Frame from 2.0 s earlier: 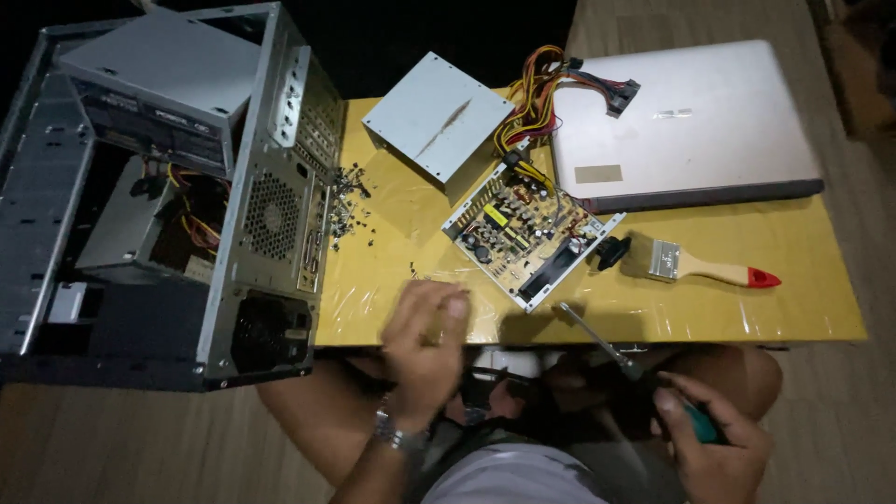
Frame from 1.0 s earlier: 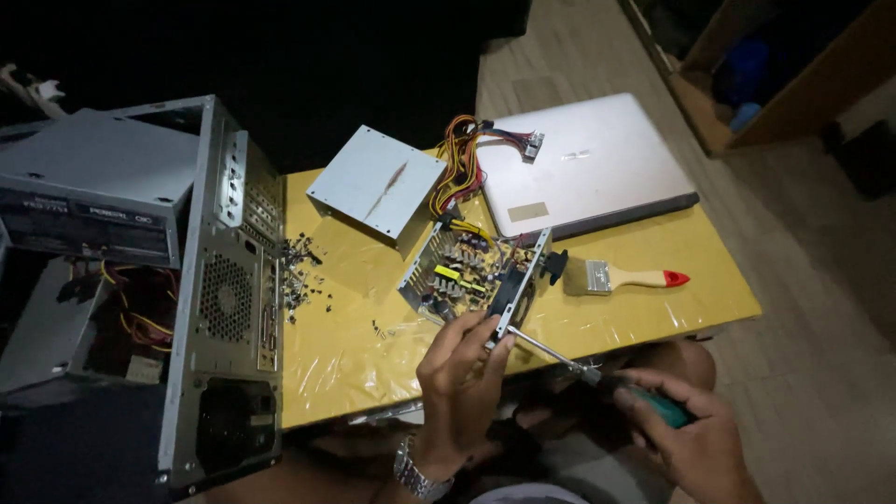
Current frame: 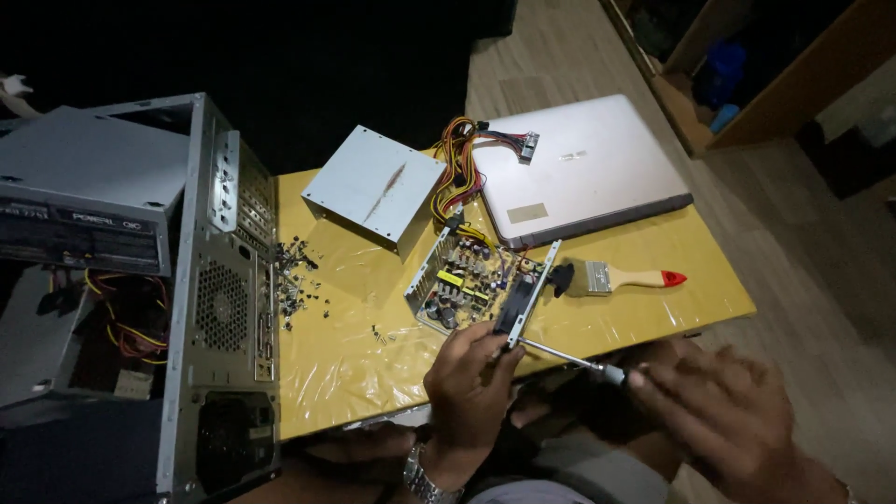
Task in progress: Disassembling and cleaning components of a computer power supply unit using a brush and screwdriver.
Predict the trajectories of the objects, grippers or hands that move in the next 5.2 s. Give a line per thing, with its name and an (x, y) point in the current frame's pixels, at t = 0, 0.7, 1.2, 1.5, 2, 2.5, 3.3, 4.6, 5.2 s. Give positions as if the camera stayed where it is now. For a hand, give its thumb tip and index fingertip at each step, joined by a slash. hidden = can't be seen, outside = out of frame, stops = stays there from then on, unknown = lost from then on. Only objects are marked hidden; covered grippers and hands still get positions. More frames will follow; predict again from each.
green-handled screwdriver: (619, 377) (615, 380) (621, 385) (625, 389) (694, 281) (609, 196) (593, 176) (594, 282) (578, 308)
black cooling fan: (515, 305) (514, 303) (515, 316) (522, 312) (528, 324) (528, 324) (517, 314) (477, 335) (479, 324)
open power supply chassis with circuit board: (479, 286) (478, 284) (482, 284) (486, 283) (501, 294) (501, 294) (489, 282) (482, 274) (486, 280)
left hand: (519, 351)/(503, 337) (517, 348)/(503, 330) (509, 353)/(522, 342) (519, 361)/(529, 344) (452, 345)/(445, 334) (428, 352)/(424, 341) (523, 359)/(505, 331) (463, 343)/(464, 339) (468, 321)/(467, 321)
right hand: (642, 407)/(636, 374) (639, 407)/(636, 377) (651, 423)/(639, 383) (656, 427)/(648, 404) (696, 307)/(712, 283) (621, 208)/(623, 191) (645, 241)/(656, 214) (612, 301)/(627, 276) (596, 323)/(608, 311)

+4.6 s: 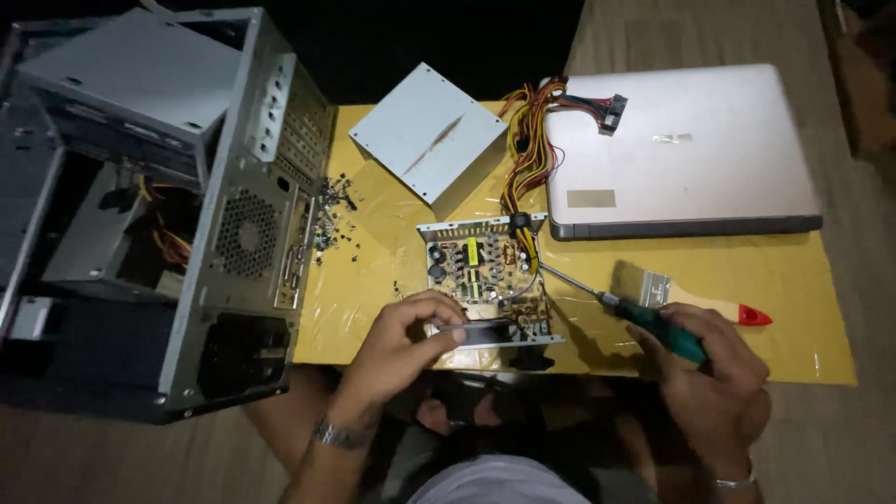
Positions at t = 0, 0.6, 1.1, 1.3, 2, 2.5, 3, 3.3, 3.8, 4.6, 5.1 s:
green-handled screwdriver: (624, 309) (575, 389) outside stops
black cooling fan: (479, 332) (479, 324) (504, 251) (506, 254) (567, 306) (529, 274) (505, 298) (512, 311) (516, 315) (518, 313) (504, 302)
open power supply chassis with circuit board: (486, 277) (468, 295) (381, 401) stops
left hand: (458, 338)/(461, 334) (462, 321)/(462, 321) (460, 201)/(504, 211) (450, 196)/(531, 212) (582, 376)/(578, 231) (475, 263)/(508, 209) (446, 257)/(519, 226) (462, 259)/(533, 243) (471, 266)/(541, 255) (477, 263)/(543, 254) (446, 254)/(527, 247)
right hand: (638, 337)/(664, 314) (609, 358)/(628, 348) (665, 354)/(672, 328) (678, 340)/(694, 316) (597, 312)/(600, 265) (566, 313)/(571, 277) (546, 426)/(548, 419) (529, 373)/(538, 349) (532, 374)/(526, 334) (528, 369)/(525, 321) (680, 321)/(704, 293)

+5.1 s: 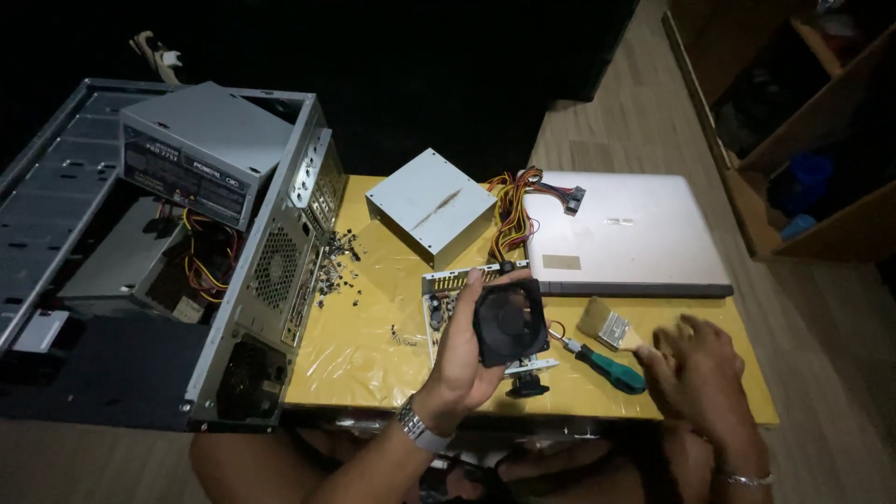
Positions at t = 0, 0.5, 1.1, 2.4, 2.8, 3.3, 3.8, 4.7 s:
wooden paintbrush with red tip: (637, 343) (678, 347) (605, 382) (629, 350) (614, 360) (618, 371) (613, 393) (620, 346)
black cooling fan: (510, 321) (520, 316) (519, 326) (525, 333) (519, 332) stops
left hand: (471, 274)/(530, 273) (495, 280)/(532, 261) (510, 298)/(539, 271) (506, 306)/(538, 282) (491, 305)/(533, 281) (483, 297)/(525, 275) (489, 304)/(527, 278) (493, 304)/(531, 279)
right hand: (644, 352)/(659, 330) (686, 371)/(731, 355) (545, 347)/(550, 326) (565, 330)/(556, 313) (551, 355)/(543, 333) (559, 355)/(560, 331) (555, 383)/(542, 359) (553, 341)/(546, 322)

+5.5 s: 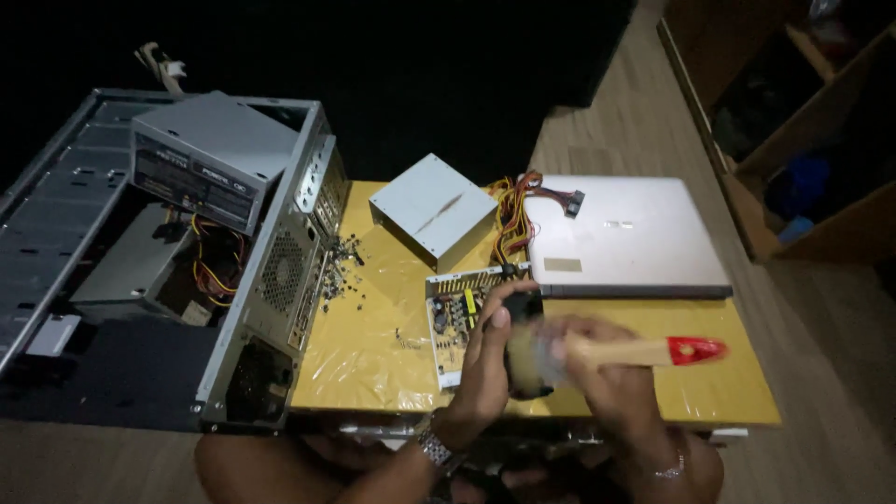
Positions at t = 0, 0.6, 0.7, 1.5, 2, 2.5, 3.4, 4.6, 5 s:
wooden paintbrush with red tip: (613, 354) (626, 350) (615, 377) (624, 355) (622, 370) (612, 326) (627, 339) (663, 401) (667, 356)
left hand: (501, 306)/(539, 282) (496, 299)/(538, 279) (497, 300)/(538, 280) (498, 293)/(538, 272) (490, 296)/(537, 270) (500, 280)/(533, 285) (493, 282)/(532, 283) (511, 338)/(502, 325) (515, 350)/(498, 336)
right hand: (561, 333)/(553, 321) (566, 344)/(561, 325) (562, 360)/(552, 340) (566, 351)/(563, 330) (564, 365)/(555, 346) (546, 337)/(538, 326) (571, 342)/(569, 327) (597, 370)/(596, 344) (604, 361)/(594, 336)

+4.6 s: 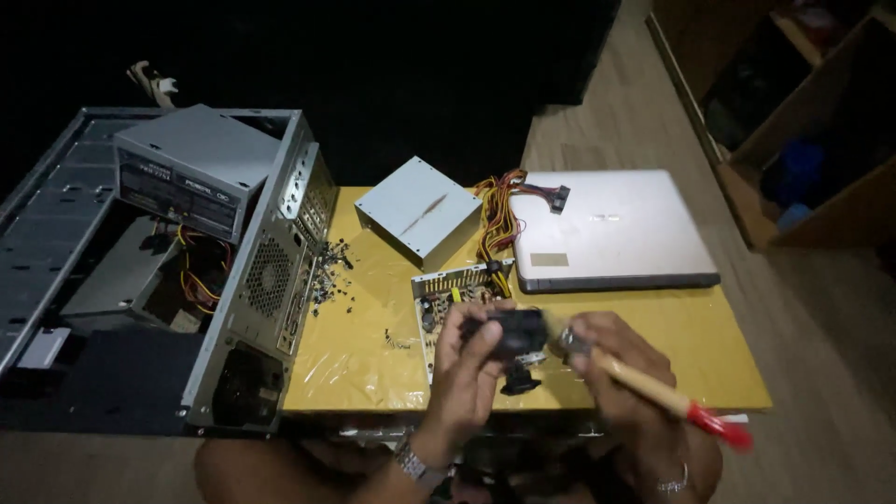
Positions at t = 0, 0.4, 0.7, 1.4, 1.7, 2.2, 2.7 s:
wooden paintbrush with red tip: (641, 382) (647, 339) (636, 347) (632, 374) (630, 385) (635, 381) (640, 365)
left hand: (492, 327)/(484, 315) (495, 338)/(480, 326) (489, 336)/(477, 324) (526, 352)/(517, 317) (524, 357)/(522, 314) (519, 357)/(519, 317) (527, 367)/(522, 311)
right hand: (577, 355)/(576, 330) (585, 346)/(576, 323) (579, 343)/(575, 317) (586, 360)/(579, 327) (572, 371)/(568, 345) (573, 377)/(571, 355) (577, 344)/(578, 320)

